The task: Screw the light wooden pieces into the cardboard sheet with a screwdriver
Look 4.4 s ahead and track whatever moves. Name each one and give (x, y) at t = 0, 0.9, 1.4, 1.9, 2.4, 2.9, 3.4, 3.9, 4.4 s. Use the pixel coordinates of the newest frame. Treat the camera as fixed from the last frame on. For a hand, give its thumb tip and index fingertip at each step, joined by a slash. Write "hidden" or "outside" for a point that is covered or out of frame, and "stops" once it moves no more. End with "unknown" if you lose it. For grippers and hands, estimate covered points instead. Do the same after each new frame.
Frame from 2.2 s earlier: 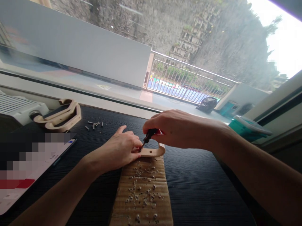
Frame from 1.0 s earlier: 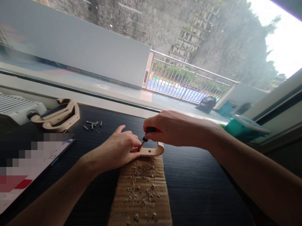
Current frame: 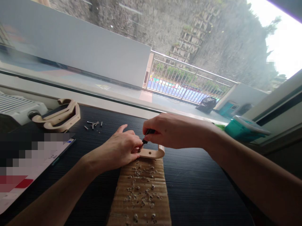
right hand: (149, 137)/(152, 143) (146, 137)/(149, 143) (148, 137)/(144, 143) (155, 137)/(149, 143) (155, 138)/(148, 144) (153, 138)/(147, 141) (151, 139)/(146, 140) (151, 139)/(150, 140) (151, 136)/(148, 139)

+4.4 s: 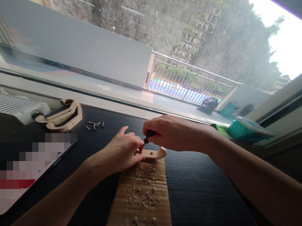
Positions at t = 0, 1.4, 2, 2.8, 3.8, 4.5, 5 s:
right hand: (153, 137)/(149, 140) (154, 136)/(150, 141) (155, 138)/(152, 144) (156, 139)/(153, 144) (157, 142)/(152, 144) (151, 139)/(151, 140) (146, 138)/(151, 142)

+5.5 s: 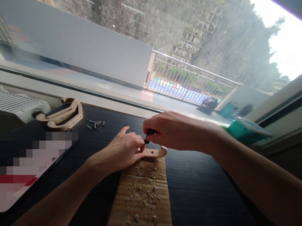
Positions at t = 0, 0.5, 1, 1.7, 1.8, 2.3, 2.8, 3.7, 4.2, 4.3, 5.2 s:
left hand: (143, 152)/(141, 156) (138, 155)/(140, 153) (139, 154)/(136, 157) (134, 150)/(137, 150) (133, 150)/(136, 150) (136, 155)/(138, 149) (139, 155)/(135, 157) (140, 154)/(134, 159) stops

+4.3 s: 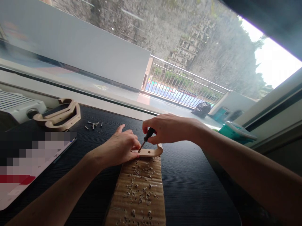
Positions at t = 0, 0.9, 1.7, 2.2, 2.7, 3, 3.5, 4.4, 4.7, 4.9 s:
left hand: (138, 154)/(131, 158) (138, 154)/(131, 158) (139, 154)/(132, 158) (135, 152)/(136, 146) (134, 153)/(136, 148) (133, 151)/(135, 143) (134, 151)/(135, 145) (129, 157)/(135, 157) (130, 157)/(133, 159) (130, 156)/(132, 159)

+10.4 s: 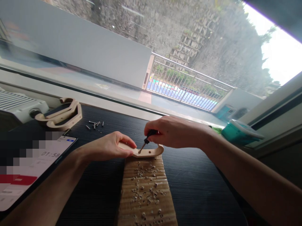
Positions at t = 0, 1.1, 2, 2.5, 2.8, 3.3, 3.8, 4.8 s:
right hand: (151, 138)/(149, 140) (146, 139)/(147, 137) (149, 138)/(145, 140) (149, 139)/(146, 139) (146, 140)/(142, 134) (149, 137)/(147, 138) (149, 137)/(144, 137) (148, 139)/(148, 138)

